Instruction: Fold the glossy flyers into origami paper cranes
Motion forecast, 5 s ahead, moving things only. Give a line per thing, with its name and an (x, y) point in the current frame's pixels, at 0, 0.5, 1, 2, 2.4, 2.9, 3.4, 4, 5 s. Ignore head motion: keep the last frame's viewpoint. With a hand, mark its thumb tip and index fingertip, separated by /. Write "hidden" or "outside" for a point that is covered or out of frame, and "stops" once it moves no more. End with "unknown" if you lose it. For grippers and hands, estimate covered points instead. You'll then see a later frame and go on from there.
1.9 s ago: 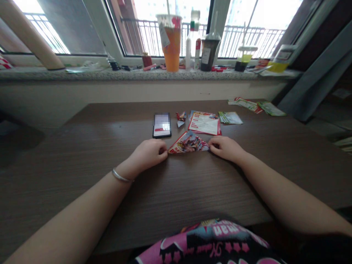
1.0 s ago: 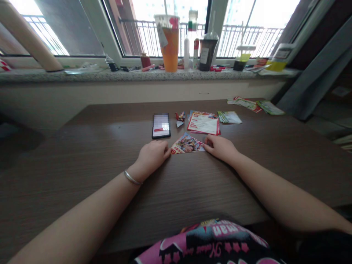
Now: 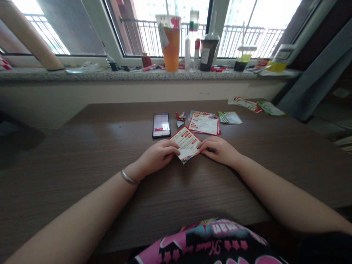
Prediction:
left hand: (174, 153)/(181, 154) (177, 166)/(188, 159) (181, 178)/(192, 160) (184, 159)/(180, 163) (179, 152)/(175, 157) (176, 152)/(173, 155) (175, 151)/(173, 154) (175, 153)/(181, 155) (181, 159)/(190, 159)
right hand: (202, 152)/(200, 153) (198, 158)/(195, 158) (197, 159)/(195, 160) (197, 160)/(195, 161) (197, 155)/(194, 153) (196, 156)/(192, 155) stops

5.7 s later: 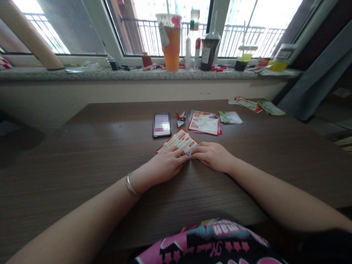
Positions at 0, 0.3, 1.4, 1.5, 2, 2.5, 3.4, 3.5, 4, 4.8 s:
square red-bordered glossy flyer: (181, 144) (181, 144) (181, 145) (181, 145) (181, 145) (181, 145) (181, 148) (181, 148) (181, 149) (187, 150)
left hand: (184, 165)/(192, 159) (184, 164)/(191, 160) (183, 165)/(190, 161) (183, 165)/(190, 161) (184, 165)/(191, 160) (185, 164)/(190, 161) (169, 166)/(175, 171) (167, 166)/(174, 172) (168, 167)/(167, 173) (175, 158)/(181, 159)
right hand: (196, 159)/(191, 159) (196, 159)/(190, 158) (212, 152)/(210, 154) (213, 151)/(211, 154) (202, 158)/(195, 158) (198, 158)/(195, 159) (201, 158)/(196, 160) (201, 158)/(196, 160) (201, 158)/(195, 160) (204, 148)/(196, 145)

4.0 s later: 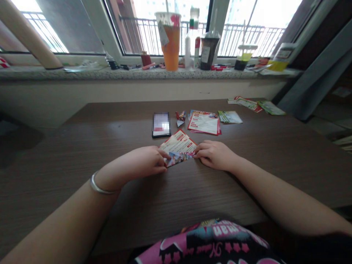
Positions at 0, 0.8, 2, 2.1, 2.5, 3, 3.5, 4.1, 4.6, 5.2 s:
square red-bordered glossy flyer: (180, 148) (186, 149) (189, 150) (188, 150) (192, 144) (195, 143) (197, 142) stops
left hand: (166, 167)/(165, 173) (174, 157)/(180, 159) (179, 153)/(182, 150) (180, 153)/(183, 149) (182, 160)/(187, 145) (186, 166)/(190, 145) (187, 168)/(193, 148) (186, 168)/(194, 150) (184, 166)/(193, 151) (184, 164)/(194, 151)
right hand: (200, 158)/(194, 159) (203, 147)/(195, 144) (203, 167)/(192, 153) (203, 167)/(192, 153) (202, 154)/(196, 155) (201, 143)/(202, 147) (200, 142)/(203, 144) (203, 141)/(205, 143) (204, 140)/(208, 143) (197, 145)/(196, 141)

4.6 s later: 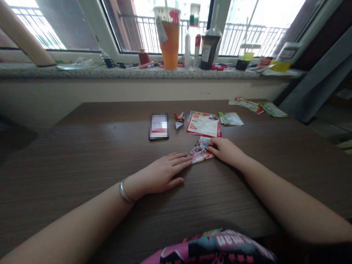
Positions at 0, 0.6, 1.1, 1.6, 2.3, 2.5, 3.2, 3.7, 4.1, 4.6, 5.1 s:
left hand: (183, 180)/(194, 162) (183, 178)/(195, 162) (185, 173)/(194, 163) (187, 170)/(193, 163) (186, 170)/(191, 165) (184, 169)/(191, 165) (181, 168)/(189, 168) (184, 168)/(189, 166) (184, 168)/(191, 165) (186, 168)/(191, 165) (181, 169)/(189, 166)
right hand: (207, 148)/(211, 151) (198, 155)/(198, 150) (196, 156)/(197, 154) (196, 155)/(197, 153) (196, 155)/(197, 154) (197, 154)/(197, 154) (197, 156)/(199, 155) (194, 157)/(197, 157) stops

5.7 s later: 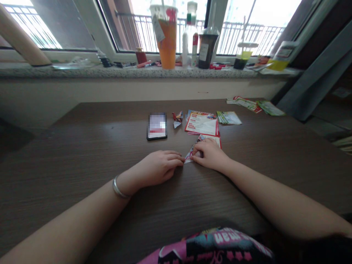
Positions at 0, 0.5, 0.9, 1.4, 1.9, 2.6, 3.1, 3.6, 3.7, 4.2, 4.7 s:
square red-bordered glossy flyer: (200, 147) (197, 146) (188, 147) (188, 146) (188, 147) (188, 146) (187, 147) (189, 147) (189, 147) (189, 148) (186, 151)
left hand: (175, 168)/(184, 168) (179, 166)/(185, 165) (184, 167)/(183, 166) (186, 167)/(189, 164) (187, 167)/(189, 164) (185, 169)/(188, 160) (185, 170)/(188, 162) (185, 171)/(189, 163) (185, 171)/(189, 163) (184, 171)/(187, 162) (187, 179)/(188, 157)
right hand: (190, 158)/(194, 156) (188, 160)/(189, 156) (190, 156)/(188, 140) (188, 155)/(188, 142) (188, 155)/(192, 147) (190, 167)/(188, 168) (195, 159)/(193, 159) (202, 148)/(199, 148) (203, 147)/(201, 147) (205, 145)/(205, 146) (196, 150)/(193, 139)

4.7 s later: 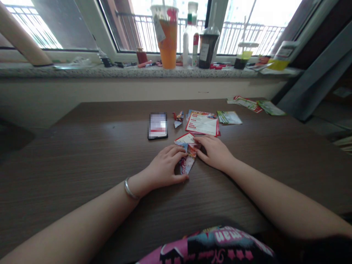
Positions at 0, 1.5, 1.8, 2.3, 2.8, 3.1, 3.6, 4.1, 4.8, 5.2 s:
left hand: (188, 178)/(188, 156) (185, 175)/(182, 150) (185, 175)/(187, 152) (185, 173)/(186, 154) (179, 159)/(174, 157) (175, 161)/(176, 157) (175, 161)/(181, 156) (169, 157)/(169, 152) (166, 159)/(175, 155) (164, 160)/(171, 156)
right hand: (196, 150)/(194, 139) (202, 144)/(195, 135) (198, 153)/(193, 140) (196, 164)/(189, 142) (197, 169)/(189, 142) (198, 168)/(190, 140) (200, 165)/(194, 139) (201, 162)/(195, 147) (201, 163)/(192, 160) (201, 157)/(196, 158)

